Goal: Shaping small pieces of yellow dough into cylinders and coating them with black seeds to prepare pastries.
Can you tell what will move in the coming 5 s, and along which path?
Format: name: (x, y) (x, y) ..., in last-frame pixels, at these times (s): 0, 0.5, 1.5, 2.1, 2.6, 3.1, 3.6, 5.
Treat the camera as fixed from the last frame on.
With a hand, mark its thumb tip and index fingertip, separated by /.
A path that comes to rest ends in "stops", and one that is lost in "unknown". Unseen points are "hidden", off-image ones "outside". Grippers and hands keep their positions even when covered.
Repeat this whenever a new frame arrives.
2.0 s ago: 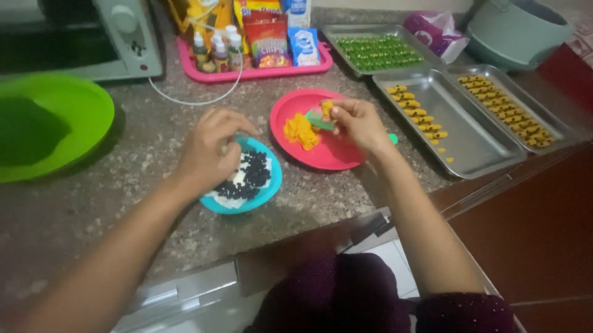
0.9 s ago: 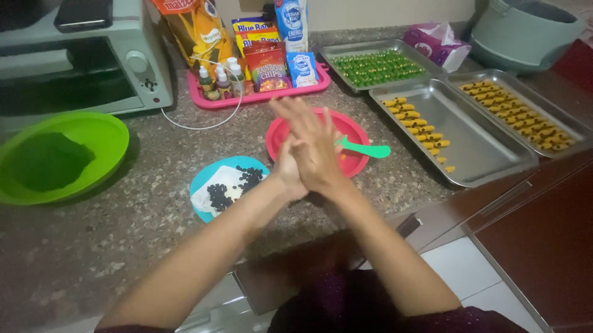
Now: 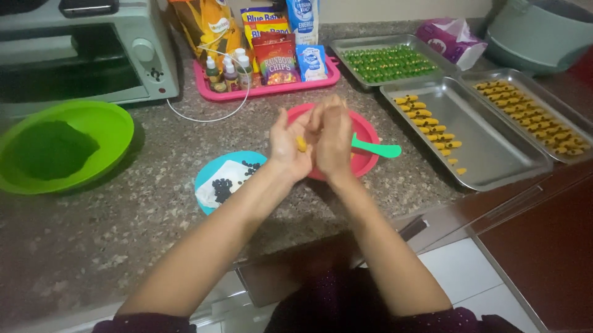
yellow dough piece: (301, 143) (282, 134) (283, 152) hidden hidden hidden (235, 155) (343, 125)
green plastic comb: (358, 144) (358, 144) (358, 144) (358, 144) (358, 144) (358, 144) (358, 144) (332, 140)
left hand: (280, 107)/(321, 104) (279, 102)/(296, 96) (272, 107)/(315, 105) (252, 105)/(288, 91) (188, 133)/(190, 94) (193, 129)/(226, 106) (198, 122)/(239, 119) (255, 134)/(255, 120)
right hand: (338, 99)/(316, 124) (323, 120)/(328, 126) (289, 154)/(295, 146) (238, 124)/(222, 69) (185, 116)/(175, 74) (199, 121)/(191, 79) (221, 114)/(225, 116) (339, 132)/(347, 124)

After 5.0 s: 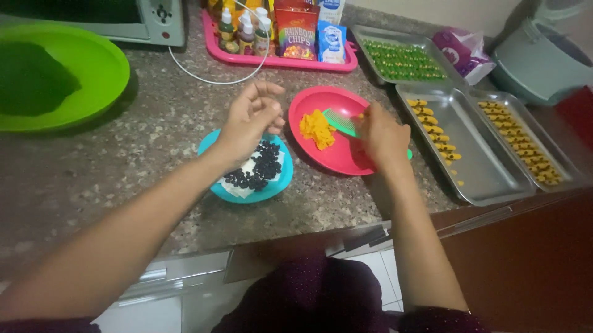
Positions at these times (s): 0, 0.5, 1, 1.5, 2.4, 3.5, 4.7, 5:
yellow dough piece: (361, 116) (363, 101) (317, 104) (288, 123) hidden (302, 114) (226, 83) (194, 97)
green plastic comb: (354, 130) (352, 119) (313, 125) (279, 112) (282, 118) (300, 129) (366, 134) (366, 134)
left hand: (278, 107)/(279, 91) (282, 109)/(275, 87) (272, 102)/(286, 106) (284, 116)/(280, 94) (269, 103)/(273, 91) (278, 107)/(288, 96) (224, 61)/(241, 48) (198, 71)/(221, 63)
right hand: (356, 122)/(366, 116) (358, 110)/(366, 104) (317, 110)/(318, 103) (291, 129)/(288, 116) (282, 73)/(276, 55) (302, 120)/(303, 110) (231, 87)/(231, 73) (244, 139)/(248, 139)

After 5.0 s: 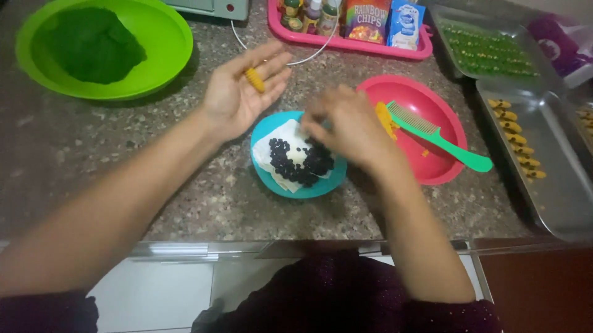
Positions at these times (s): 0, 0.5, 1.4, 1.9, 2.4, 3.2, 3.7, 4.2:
yellow dough piece: (255, 80) (260, 82) (282, 110) (273, 108) (253, 95) (268, 97) (259, 94) (267, 89)
black seed: hidden hidden hidden hidden (270, 86) (285, 101) (283, 98) (281, 96)
left hand: (264, 52)/(287, 43) (272, 64)/(304, 57) (294, 91)/(322, 92) (290, 88)/(313, 81) (263, 65)/(294, 65) (275, 83)/(303, 75) (295, 109)/(309, 98) (267, 74)/(302, 63)
right hand: (300, 129)/(304, 130) (296, 142)/(303, 139) (294, 108)/(299, 107) (307, 108)/(317, 112) (300, 153)/(312, 147) (284, 113)/(294, 110) (286, 113)/(299, 110) (280, 120)/(293, 110)

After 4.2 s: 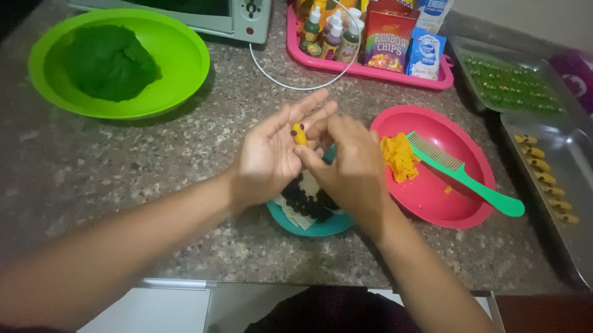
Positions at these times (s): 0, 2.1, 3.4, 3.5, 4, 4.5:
yellow dough piece: (299, 135) (591, 247) (583, 244) stops
yellow dough piece: hidden hidden (391, 146) (391, 145) (425, 133) (436, 144)
right hand: (298, 152)/(314, 142) outside/(590, 243) (390, 154)/(397, 146) (390, 153)/(397, 147) (413, 143)/(415, 124) (435, 148)/(427, 133)

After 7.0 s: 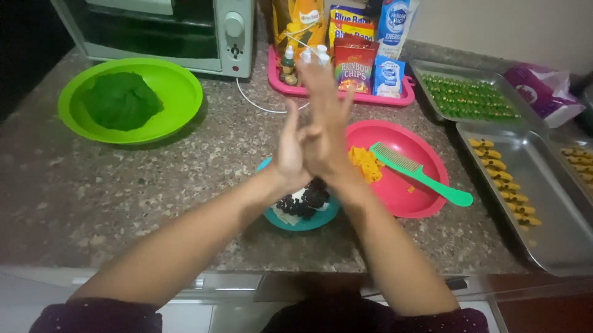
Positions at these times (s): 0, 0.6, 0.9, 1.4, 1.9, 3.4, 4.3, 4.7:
green plastic comb: (419, 175) (419, 175) (419, 175) (419, 175) (407, 167) (356, 161) (335, 140) (341, 152)
yellow dough piece: hidden (314, 148) (295, 128) (280, 130) (421, 137) (375, 150) hidden hidden
left hand: (290, 104)/(333, 102) (310, 114)/(336, 115) (269, 88)/(311, 89) (241, 78)/(292, 76) (278, 93)/(322, 88) (332, 123)/(350, 137) (337, 141)/(344, 138) (337, 138)/(342, 131)
right hand: (317, 135)/(297, 68) (340, 94)/(341, 56) (304, 110)/(312, 107) (279, 134)/(283, 122) (415, 139)/(423, 138) (372, 158)/(378, 149) (343, 132)/(342, 103) (356, 119)/(358, 93)

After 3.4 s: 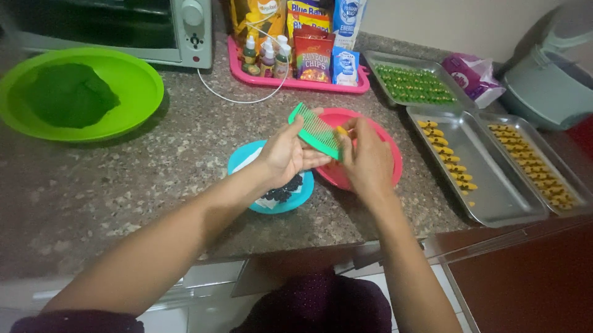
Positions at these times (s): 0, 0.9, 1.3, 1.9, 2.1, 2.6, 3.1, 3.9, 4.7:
green plastic comb: (326, 142) (305, 125) (312, 134) (309, 131) (315, 138) (334, 151) (317, 136) (359, 145) (372, 146)
yellow dough piece: (342, 131) hidden hidden hidden hidden (332, 133) (327, 126) (368, 130) (245, 104)
left hand: (301, 108)/(318, 121) (306, 126)/(311, 124) (307, 121)/(310, 117) (312, 130)/(318, 129) (313, 128)/(317, 132) (312, 131)/(320, 135) (301, 123)/(309, 129) (278, 83)/(282, 66) (253, 81)/(264, 72)
right hand: (340, 138)/(344, 130) (312, 115)/(309, 88) (324, 102)/(323, 79) (320, 110)/(325, 84) (322, 108)/(329, 81) (332, 94)/(318, 94) (321, 136)/(328, 116) (368, 129)/(372, 134) (255, 111)/(256, 87)

